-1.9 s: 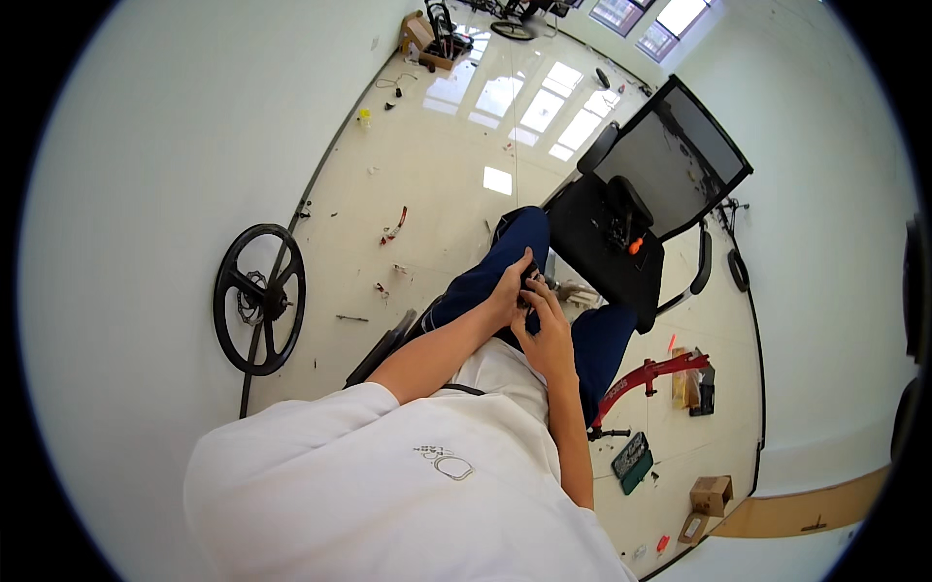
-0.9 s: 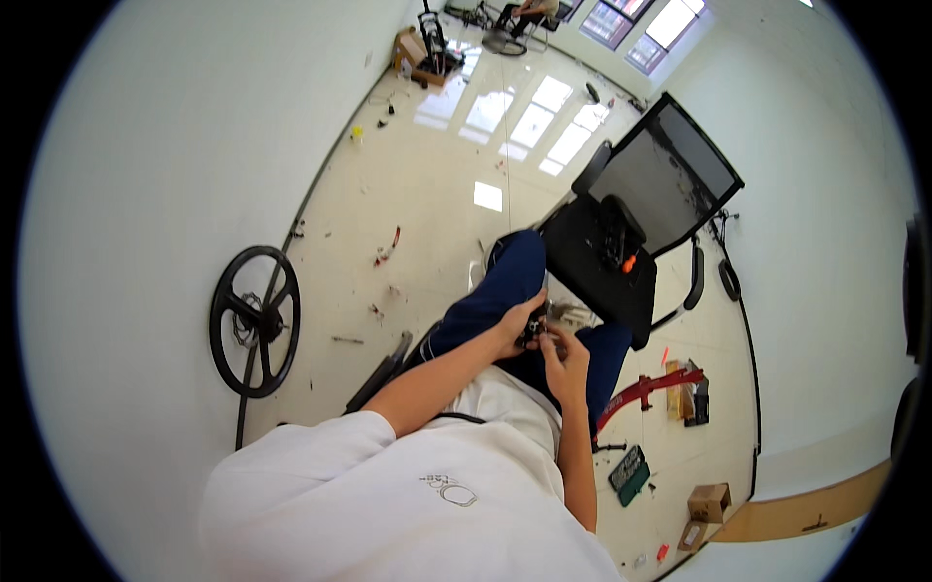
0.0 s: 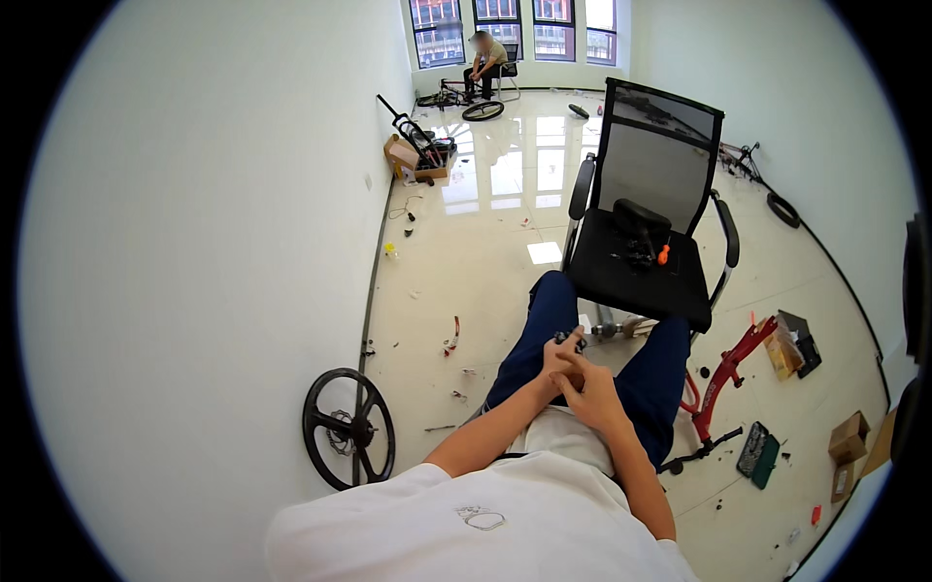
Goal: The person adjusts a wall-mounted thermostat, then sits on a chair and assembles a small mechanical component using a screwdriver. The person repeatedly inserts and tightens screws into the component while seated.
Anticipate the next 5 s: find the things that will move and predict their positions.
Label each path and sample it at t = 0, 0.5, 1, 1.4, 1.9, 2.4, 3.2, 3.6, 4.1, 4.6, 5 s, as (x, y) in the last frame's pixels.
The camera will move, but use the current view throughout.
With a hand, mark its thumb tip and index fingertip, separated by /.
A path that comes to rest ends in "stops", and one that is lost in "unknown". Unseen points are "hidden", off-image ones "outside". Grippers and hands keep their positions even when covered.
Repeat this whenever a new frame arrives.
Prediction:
black bicycle brake caliper: (569, 342) (583, 327) (584, 354) (573, 327) (559, 292) (605, 346) (580, 354) (573, 345) (562, 331) (560, 341) (585, 343)
black hex key: (603, 354) (611, 335) (560, 404) (557, 380) (593, 342) (584, 359) (567, 386) (562, 400) (583, 372) (595, 381) (610, 361)
left hand: (582, 328)/(579, 343) (590, 294)/(587, 313) (612, 319)/(596, 344) (611, 338)/(601, 357) (585, 276)/(572, 302) (614, 312)/(613, 339) (591, 324)/(590, 349) (603, 361)/(598, 376) (577, 310)/(572, 324) (562, 317)/(566, 318) (587, 318)/(593, 324)
right hand: (562, 376)/(562, 364) (601, 353)/(605, 326) (564, 433)/(567, 387) (565, 391)/(577, 374) (601, 347)/(590, 336) (614, 341)/(614, 350) (563, 406)/(578, 393) (562, 406)/(583, 389) (584, 401)/(593, 359) (596, 388)/(590, 369) (608, 364)/(608, 349)

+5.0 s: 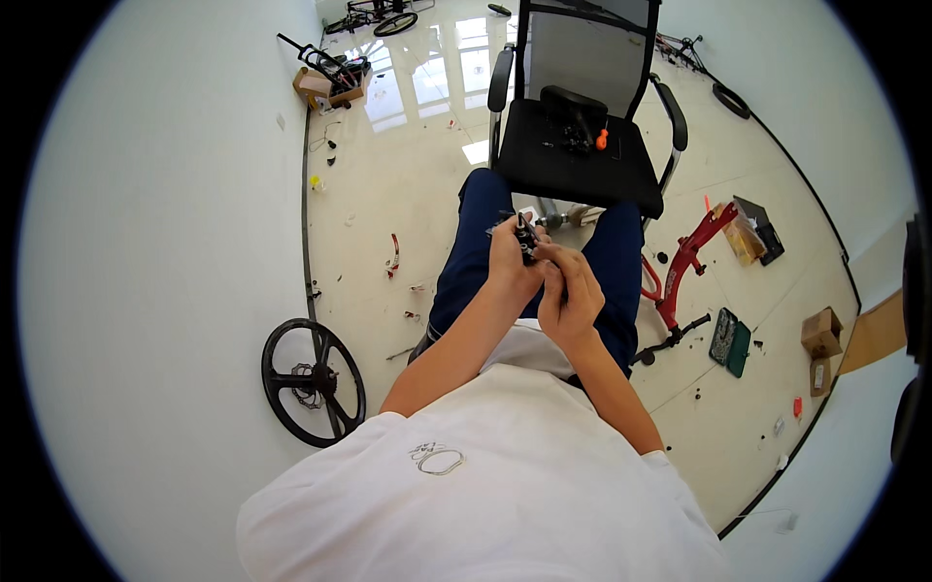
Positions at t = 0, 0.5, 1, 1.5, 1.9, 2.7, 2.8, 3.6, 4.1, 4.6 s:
black bicycle brake caliper: (524, 240) (536, 237) (548, 243) (559, 249) (554, 236) (541, 207) (539, 211) (541, 206) (540, 211) (540, 219)
black hex key: (550, 259) (544, 216) (564, 220) (580, 223) (573, 207) (554, 166) (563, 186) (582, 195) (577, 214) (573, 232)
left hand: (521, 213)/(529, 218) (533, 213)/(534, 215) (552, 220)/(553, 223) (569, 223)/(568, 227) (573, 221)/(578, 224) (550, 188)/(552, 192) (551, 190)/(548, 195) (549, 179)/(556, 183) (544, 184)/(542, 191) (554, 197)/(549, 201)
right hand: (548, 262)/(546, 245) (561, 222)/(554, 215) (522, 246)/(520, 237) (599, 205)/(591, 212) (547, 233)/(548, 187) (578, 200)/(563, 180) (572, 208)/(566, 188) (598, 227)/(597, 209) (511, 362)/(498, 324) (576, 254)/(571, 251)

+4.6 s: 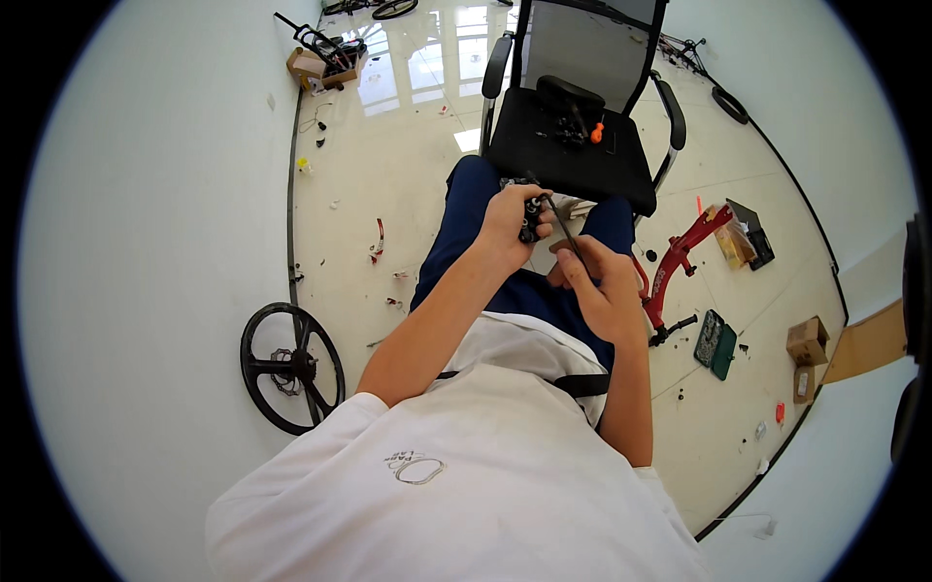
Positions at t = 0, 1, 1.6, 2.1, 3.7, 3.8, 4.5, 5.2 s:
black bicycle brake caliper: (529, 211) (537, 208) (550, 201) (543, 217) (531, 230) (530, 229) (532, 247) (512, 218)
black hex key: (564, 227) (558, 235) (569, 231) (528, 350) hidden hidden hidden hidden
left hand: (545, 189)/(539, 193) (541, 162)/(544, 193) (556, 141)/(545, 186) (552, 180)/(534, 213) (531, 178)/(527, 216) (529, 178)/(527, 217) (541, 205)/(543, 230) (526, 198)/(515, 221)
right hand: (566, 250)/(560, 246) (567, 237)/(565, 273) (576, 216)/(571, 263) (526, 262)/(517, 262) (545, 234)/(543, 248) (544, 234)/(543, 247) (538, 252)/(536, 244) (527, 240)/(525, 248)

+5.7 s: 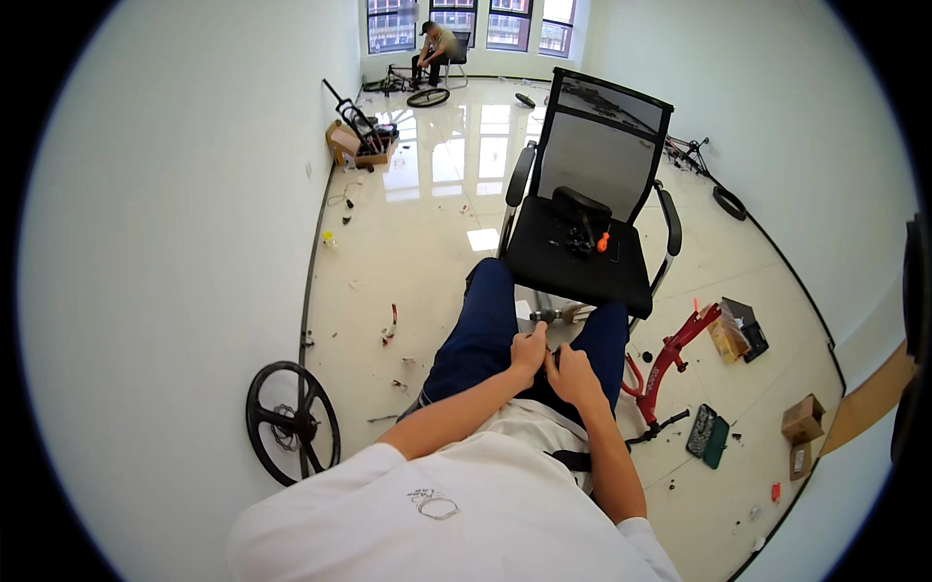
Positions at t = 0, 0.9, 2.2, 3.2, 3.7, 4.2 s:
black bicycle brake caliper: (547, 332) (576, 354) (580, 363) (566, 335) (565, 360) (564, 364)
left hand: (543, 323)/(545, 343) (582, 327)/(584, 349) (588, 332)/(577, 351) (581, 320)/(571, 335) (572, 323)/(569, 335) (582, 336)/(574, 353)
right hand: (548, 353)/(560, 358) (576, 355)/(586, 357) (586, 356)/(589, 361) (580, 345)/(575, 361) (578, 347)/(580, 356) (575, 353)/(571, 359)

